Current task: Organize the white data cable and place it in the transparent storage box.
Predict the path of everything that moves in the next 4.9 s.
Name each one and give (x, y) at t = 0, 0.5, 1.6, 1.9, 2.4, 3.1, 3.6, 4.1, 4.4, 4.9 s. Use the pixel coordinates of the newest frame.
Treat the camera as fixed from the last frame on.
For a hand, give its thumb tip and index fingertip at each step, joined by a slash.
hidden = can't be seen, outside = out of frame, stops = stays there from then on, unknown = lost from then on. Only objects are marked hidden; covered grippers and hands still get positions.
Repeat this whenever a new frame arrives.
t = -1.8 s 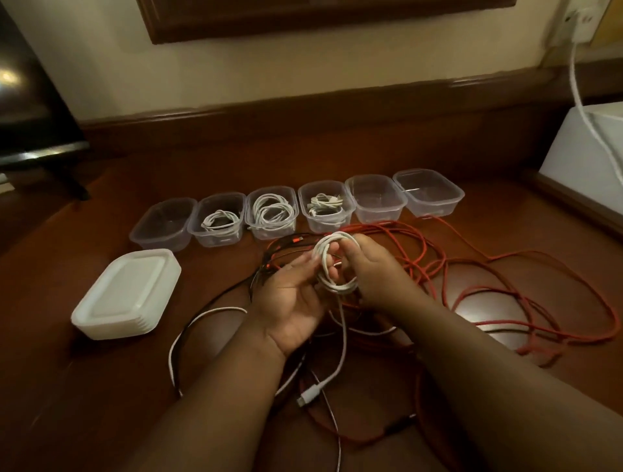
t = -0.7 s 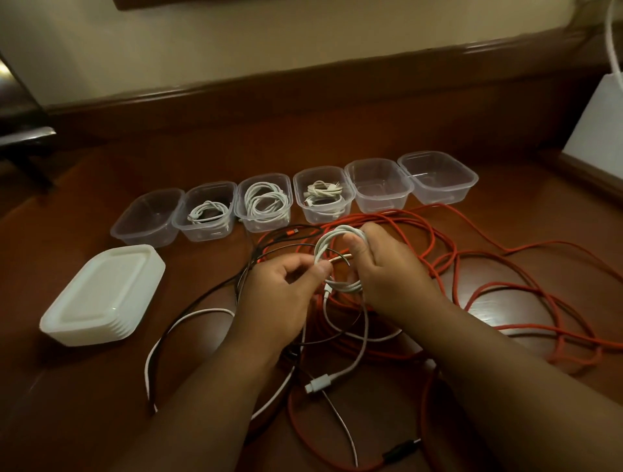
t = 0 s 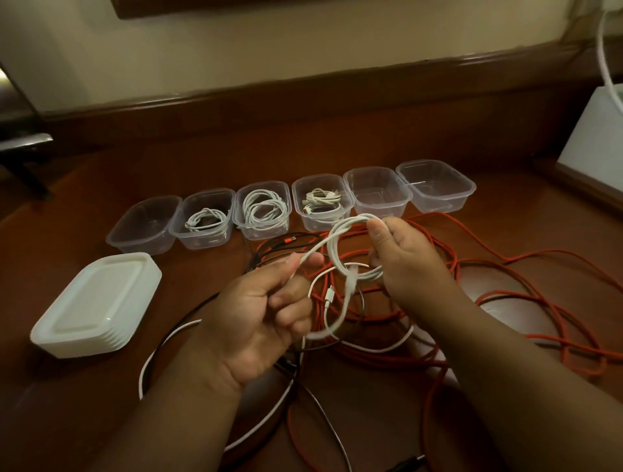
white data cable: (350, 253) (332, 245) (320, 241) (328, 237) (332, 226) (324, 244) (309, 260) (334, 225) (332, 233) (316, 245)
left hand: (300, 259)/(326, 264) (311, 268)/(324, 258) (316, 253)/(297, 255) (299, 251)/(311, 267) (304, 254)/(306, 253) (315, 264)/(313, 251) (321, 272)/(315, 243) (314, 256)/(304, 246) (312, 256)/(303, 253) (309, 271)/(296, 254)
right hand: (369, 218)/(364, 247) (362, 230)/(352, 251) (337, 247)/(330, 252) (351, 233)/(343, 235) (345, 252)/(343, 255) (339, 250)/(332, 260) (329, 264)/(320, 251) (350, 243)/(349, 241) (352, 243)/(341, 246) (329, 268)/(324, 266)

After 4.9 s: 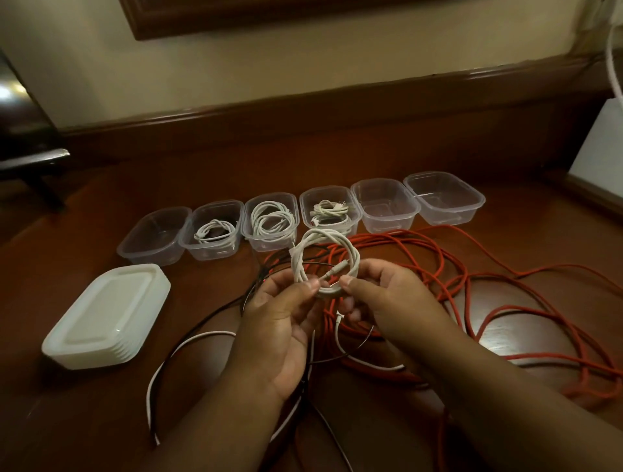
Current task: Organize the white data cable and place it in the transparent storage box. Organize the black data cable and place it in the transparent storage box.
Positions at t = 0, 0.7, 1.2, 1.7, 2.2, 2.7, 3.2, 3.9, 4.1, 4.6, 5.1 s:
white data cable: (325, 261) (316, 264) (315, 277) (308, 278) (300, 268) (179, 220) (162, 223) (156, 239) stops
shiny dark data cable: (352, 350) (352, 350) (352, 350) (352, 350) (352, 350) (352, 350) (352, 350) (352, 350) (352, 350) (288, 426) (292, 217)
left hand: (317, 285)/(304, 268) (317, 280)/(321, 266) (290, 266)/(307, 281) (281, 265)/(300, 276) (274, 257)/(283, 260) (156, 215)/(140, 198) (136, 223)/(130, 200) (220, 268)/(221, 270) (233, 344)/(235, 341) (290, 396)/(301, 367) (286, 318)/(282, 329)
right hand: (337, 282)/(332, 280) (329, 284)/(326, 282) (333, 279)/(334, 283) (329, 283)/(337, 289) (321, 276)/(327, 283) (247, 312)/(254, 272) (242, 314)/(242, 272) (248, 298)/(246, 266) (264, 300)/(262, 293) (304, 400)/(316, 397) (375, 170)/(318, 180)

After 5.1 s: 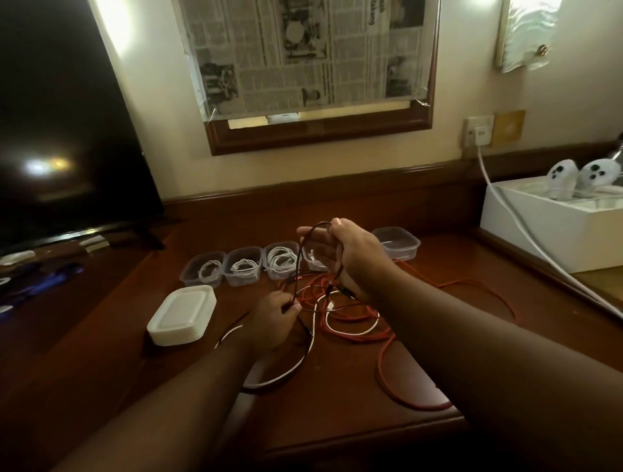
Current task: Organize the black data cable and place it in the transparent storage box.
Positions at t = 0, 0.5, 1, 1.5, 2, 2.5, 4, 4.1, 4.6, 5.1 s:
shiny dark data cable: (307, 238) (292, 226) (300, 212) (321, 212) (341, 182) (323, 198) (286, 245) (282, 256) (334, 227) (308, 265)
left hand: (298, 304)/(295, 311) (268, 274)/(277, 289) (290, 254)/(292, 261) (292, 252)/(296, 249) (304, 247)/(300, 253) (301, 244)/(293, 252) (270, 201)/(282, 226) (283, 194)/(288, 225) (291, 210)/(310, 197) (297, 226)/(321, 211)
right hand: (334, 222)/(316, 226) (323, 209)/(323, 219) (303, 275)/(312, 267) (306, 221)/(299, 244) (333, 184)/(329, 205) (330, 193)/(324, 210) (313, 278)/(310, 281) (317, 299)/(308, 302) (303, 261)/(314, 247) (307, 268)/(298, 278)

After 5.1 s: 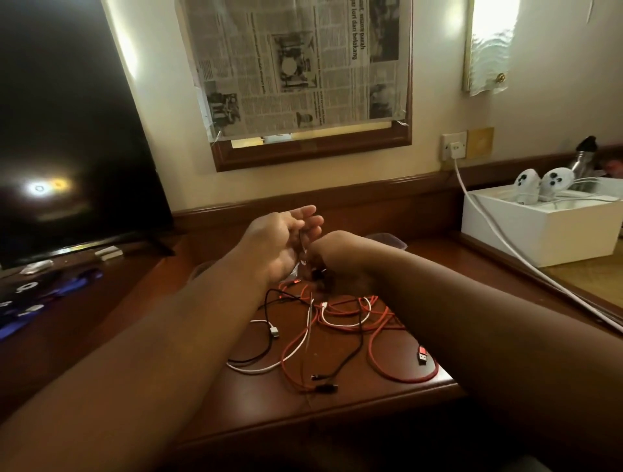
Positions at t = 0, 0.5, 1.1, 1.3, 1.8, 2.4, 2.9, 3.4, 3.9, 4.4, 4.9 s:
shiny dark data cable: (306, 255) (330, 249) (308, 252) (325, 222) (312, 273) (328, 259) (345, 214) (321, 242) (317, 249) (310, 258) (309, 267)
left hand: (296, 225)/(315, 212) (329, 259)/(339, 269) (303, 244)/(304, 254) (313, 257)/(317, 265) (305, 263)/(304, 267) (307, 268)/(309, 264) (324, 276)/(335, 273) (303, 243)/(310, 257) (302, 255)/(322, 241) (309, 258)/(320, 241) (295, 252)/(307, 238)
right hand: (305, 258)/(298, 265) (321, 187)/(308, 206) (307, 235)/(324, 264) (328, 195)/(319, 218) (302, 234)/(312, 284) (301, 268)/(330, 288) (327, 196)/(322, 239) (332, 203)/(339, 257) (320, 224)/(344, 254) (309, 241)/(337, 271) (314, 244)/(313, 264)

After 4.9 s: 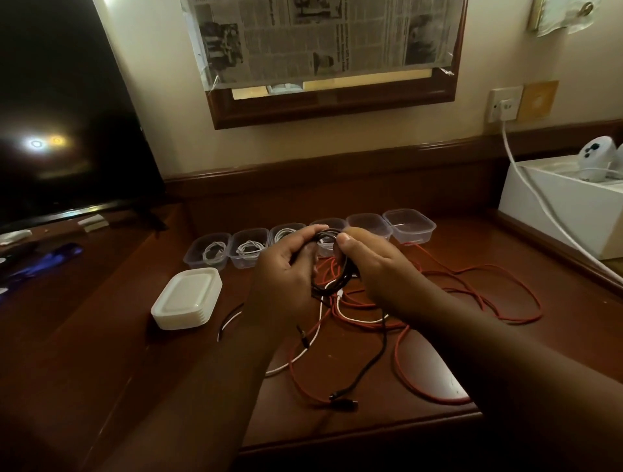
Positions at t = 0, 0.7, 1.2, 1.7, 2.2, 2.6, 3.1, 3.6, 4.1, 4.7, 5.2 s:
shiny dark data cable: (331, 263) (335, 244) (344, 255) (348, 249) (350, 240) (341, 245) (345, 244) (341, 245) stops
left hand: (312, 241)/(328, 222) (325, 239)/(326, 235) (338, 253)/(343, 242) (332, 257)/(329, 256) (323, 251)/(329, 248) (333, 254)/(339, 248) (339, 250)/(340, 240) (328, 253)/(328, 239) (338, 263)/(330, 243) (334, 258)/(326, 254) (331, 255)/(325, 248)
right hand: (338, 232)/(337, 259) (342, 237)/(339, 248) (347, 249)/(347, 259) (354, 245)/(357, 255) (361, 240)/(358, 251) (348, 249)/(342, 259) (355, 245)/(349, 261) (353, 248)/(347, 255) (357, 246)/(348, 255) (347, 255)/(337, 258) (347, 254)/(339, 253)

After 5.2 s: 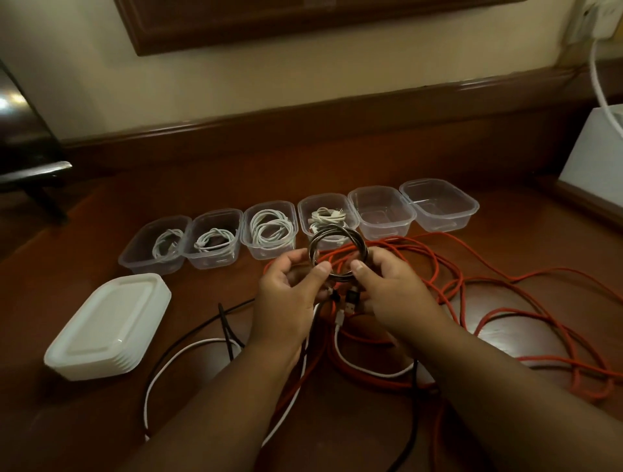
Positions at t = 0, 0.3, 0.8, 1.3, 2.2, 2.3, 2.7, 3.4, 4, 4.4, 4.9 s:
shiny dark data cable: (338, 253) (304, 260) (141, 225) (157, 231) (165, 240) (167, 240) (164, 239) (101, 271) (101, 271) hidden hidden
matte black data cable: (222, 312) (222, 312) (222, 312) (222, 312) (222, 312) (222, 312) (222, 312) (238, 322) (336, 152) (231, 276) outside
left hand: (325, 263)/(315, 250) (289, 245)/(290, 237) (135, 212)/(133, 204) (141, 222)/(140, 221) (175, 253)/(181, 223) (173, 250)/(178, 223) (175, 248)/(170, 221) (241, 334)/(248, 326) (203, 257)/(186, 299) (189, 112)/(200, 132) outside
right hand: (350, 260)/(338, 262) (323, 262)/(311, 268) (222, 310)/(226, 273) (244, 294)/(222, 297) (243, 300)/(222, 309) (244, 301)/(222, 309) (249, 307)/(229, 313) (254, 323)/(266, 321) (498, 68)/(460, 100) (244, 342)/(262, 321) (178, 406)/outside

